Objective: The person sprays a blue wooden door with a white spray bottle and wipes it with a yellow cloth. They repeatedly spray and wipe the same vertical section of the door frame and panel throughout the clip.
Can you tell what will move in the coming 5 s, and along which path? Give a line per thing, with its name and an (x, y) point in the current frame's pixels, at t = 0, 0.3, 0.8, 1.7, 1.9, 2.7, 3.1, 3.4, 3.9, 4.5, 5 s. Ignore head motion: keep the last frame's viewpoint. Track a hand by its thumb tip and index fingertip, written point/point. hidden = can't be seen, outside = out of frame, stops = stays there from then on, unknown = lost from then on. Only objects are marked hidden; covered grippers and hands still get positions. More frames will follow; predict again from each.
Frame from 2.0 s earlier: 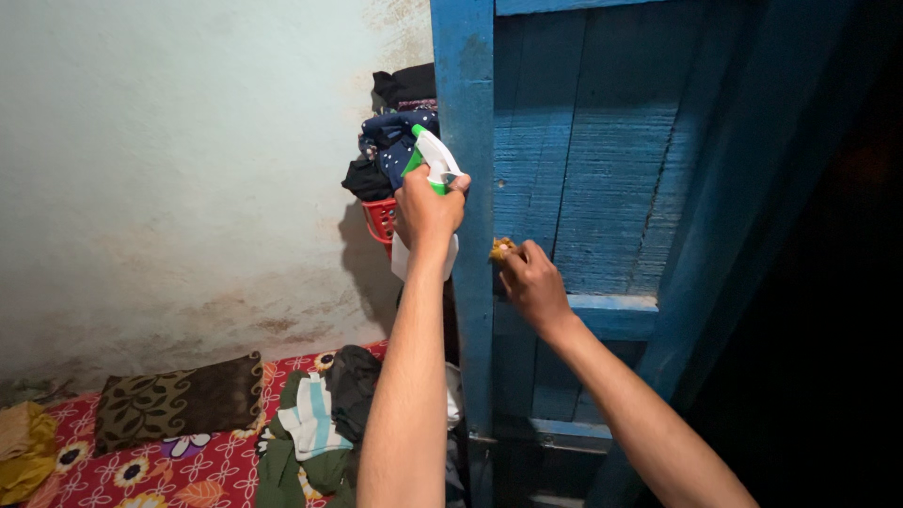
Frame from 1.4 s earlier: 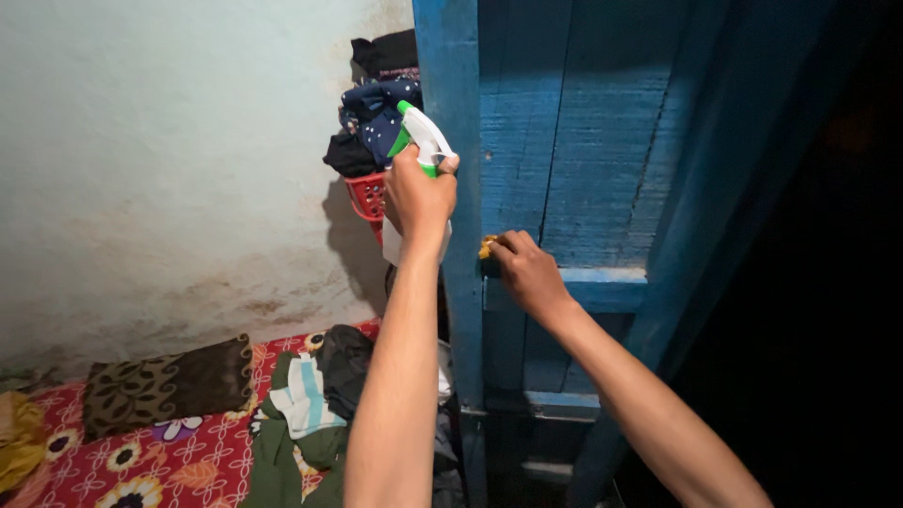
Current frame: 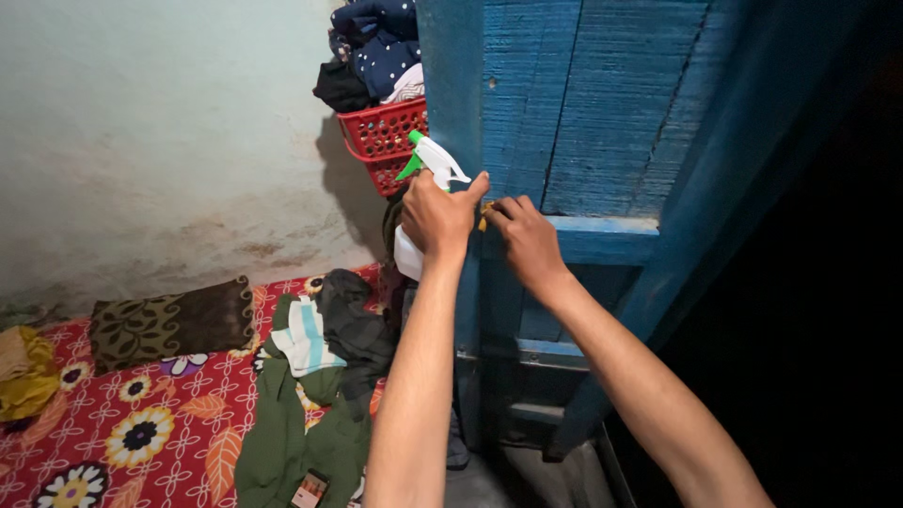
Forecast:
yellow cloth: (485, 216) (490, 218) (498, 212) (542, 217) (545, 217) (563, 218) (567, 217) (573, 217) (579, 218) (589, 221) (599, 221)
right hand: (510, 231)/(486, 211) (515, 234)/(493, 213) (515, 228)/(500, 210) (565, 235)/(544, 213) (566, 238)/(547, 214) (584, 238)/(565, 212) (590, 243)/(570, 213) (592, 245)/(575, 213) (593, 248)/(580, 218) (604, 253)/(593, 219) (614, 256)/(605, 220)

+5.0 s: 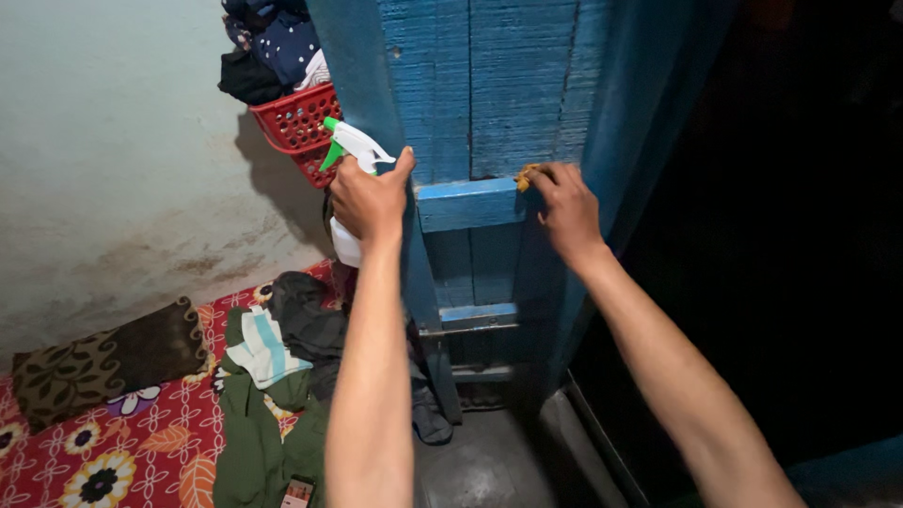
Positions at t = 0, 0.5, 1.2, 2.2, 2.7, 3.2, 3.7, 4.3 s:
white spray bottle with green nozzle: (354, 192) (413, 249) (488, 224) (486, 226) (472, 226) (467, 237) stops
yellow cloth: (526, 176) (530, 176) (578, 195) (603, 196) (589, 158) (567, 156) (543, 170) (521, 163)
left hand: (409, 154)/(372, 169) (426, 212)/(415, 227) (525, 187)/(516, 181) (519, 191)/(516, 176) (502, 190)/(502, 177) (492, 201)/(493, 192) (486, 204)/(487, 200) (478, 203)/(476, 202)
right hand: (546, 207)/(532, 174) (539, 205)/(530, 169) (589, 214)/(586, 193) (613, 212)/(615, 191) (601, 190)/(600, 158) (577, 185)/(574, 161) (551, 198)/(550, 170) (534, 165)/(531, 151)

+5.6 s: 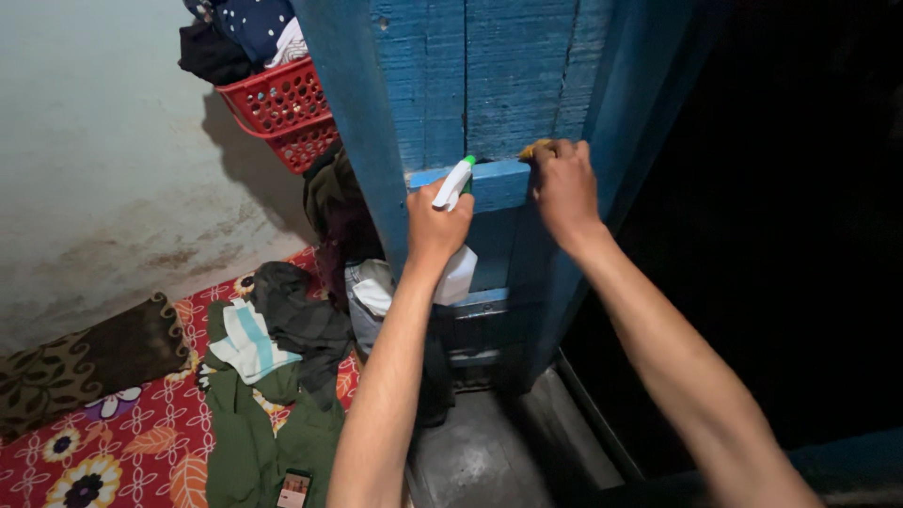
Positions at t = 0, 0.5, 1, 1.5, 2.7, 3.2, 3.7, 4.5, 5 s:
white spray bottle with green nozzle: (454, 231) (451, 231) (486, 144) (485, 108) (458, 102) (455, 120) (440, 117) (431, 117) (435, 125)
yellow cloth: (535, 151) (479, 163) (528, 106) outside outside (472, 22) outside outside outside
left hand: (459, 192)/(466, 180) (460, 191)/(460, 186) (487, 103)/(491, 82) (483, 60)/(490, 19) (461, 39)/(464, 11) (460, 57)/(458, 36) (445, 57)/(444, 35) (432, 59)/(435, 32) (437, 68)/(441, 44)
right hand: (542, 180)/(535, 153) (489, 180)/(479, 161) (534, 111)/(539, 97) outside (500, 16)/outside (487, 64)/(474, 17) outside outside outside

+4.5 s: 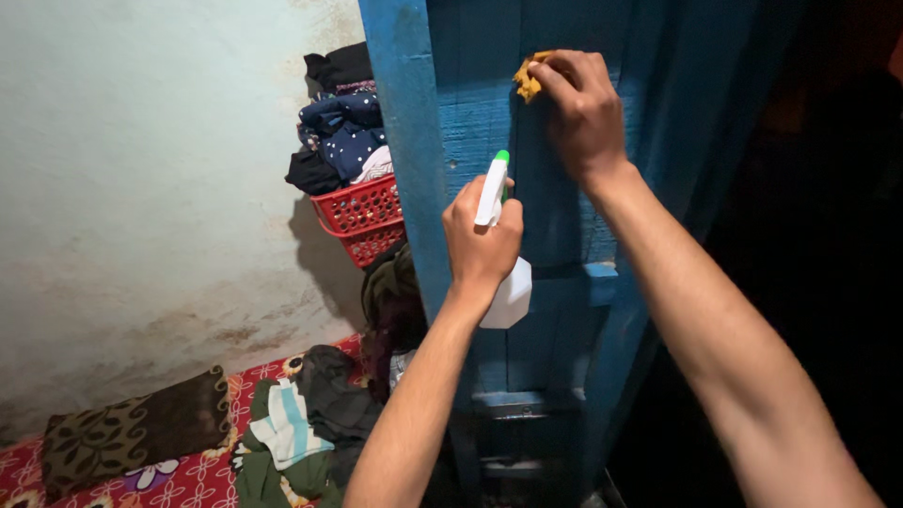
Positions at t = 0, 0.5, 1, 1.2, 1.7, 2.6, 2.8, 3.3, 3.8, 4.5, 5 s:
white spray bottle with green nozzle: (499, 243) (503, 249) (502, 265) (494, 271) (489, 288) (490, 296) (492, 291) (512, 210) (536, 183) (526, 190) (515, 197)
yellow cloth: (532, 76) (531, 128) (529, 175) (526, 188) (525, 219) (523, 258) (523, 259) (542, 260) (551, 202) (569, 79) outside
left hand: (504, 200)/(507, 180) (508, 206)/(511, 188) (505, 220)/(507, 204) (497, 226)/(500, 214) (493, 243)/(494, 232) (494, 251)/(496, 240) (498, 247)/(499, 236) (517, 158)/(523, 151) (542, 125)/(560, 118) (530, 140)/(551, 121) (525, 148)/(543, 129)
right hand: (562, 85)/(538, 64) (540, 141)/(532, 120) (541, 194)/(530, 168) (540, 202)/(526, 180) (541, 232)/(526, 211) (545, 272)/(523, 250) (543, 279)/(522, 255) (553, 277)/(534, 261) (552, 276)/(533, 260) (579, 95)/(573, 72) (538, 9)/outside

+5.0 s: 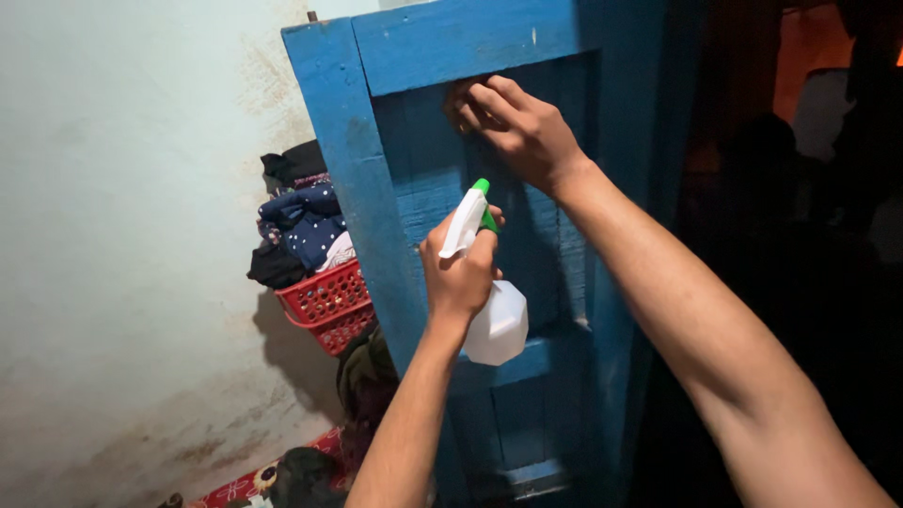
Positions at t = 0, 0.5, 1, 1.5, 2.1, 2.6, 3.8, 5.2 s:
white spray bottle with green nozzle: (484, 275) (483, 283) (488, 288) (499, 288) (519, 290) (517, 288) (522, 298) (538, 305)
yellow cloth: (463, 104) (506, 95) (523, 106) (526, 153) (536, 207) (552, 179) (560, 90) (564, 180)
left hand: (486, 231)/(500, 213) (487, 240)/(502, 226) (491, 244)/(506, 233) (503, 242)/(518, 228) (519, 245)/(530, 230) (516, 250)/(527, 235) (523, 262)/(532, 239) (542, 259)/(549, 248)
right hand: (480, 116)/(464, 105) (517, 100)/(513, 89) (533, 105)/(529, 95) (539, 160)/(530, 147) (551, 224)/(538, 201) (570, 200)/(561, 173) (575, 107)/(569, 103) (572, 195)/(571, 177)

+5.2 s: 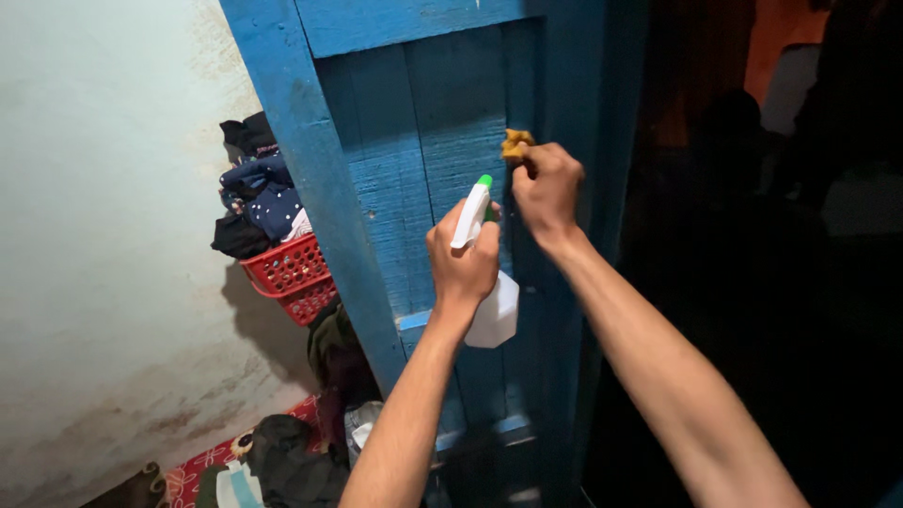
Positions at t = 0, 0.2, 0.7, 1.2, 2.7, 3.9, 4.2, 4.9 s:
white spray bottle with green nozzle: (484, 264) (485, 266) (482, 273) (475, 279) (485, 299) (475, 300) (474, 301) (472, 279)
yellow cloth: (516, 145) (541, 149) (565, 111) (502, 87) (515, 190) (537, 215) (532, 213) (539, 122)
left hand: (487, 220)/(496, 211) (489, 223)/(498, 215) (485, 231)/(494, 222) (478, 238)/(486, 226) (489, 260)/(494, 244) (480, 259)/(486, 248) (479, 260)/(487, 250) (475, 241)/(484, 231)
right hand: (524, 160)/(523, 143) (542, 165)/(548, 149) (562, 128)/(573, 96) (524, 97)/(518, 69) (524, 208)/(518, 181) (534, 217)/(531, 199) (537, 220)/(526, 193) (537, 132)/(536, 111)

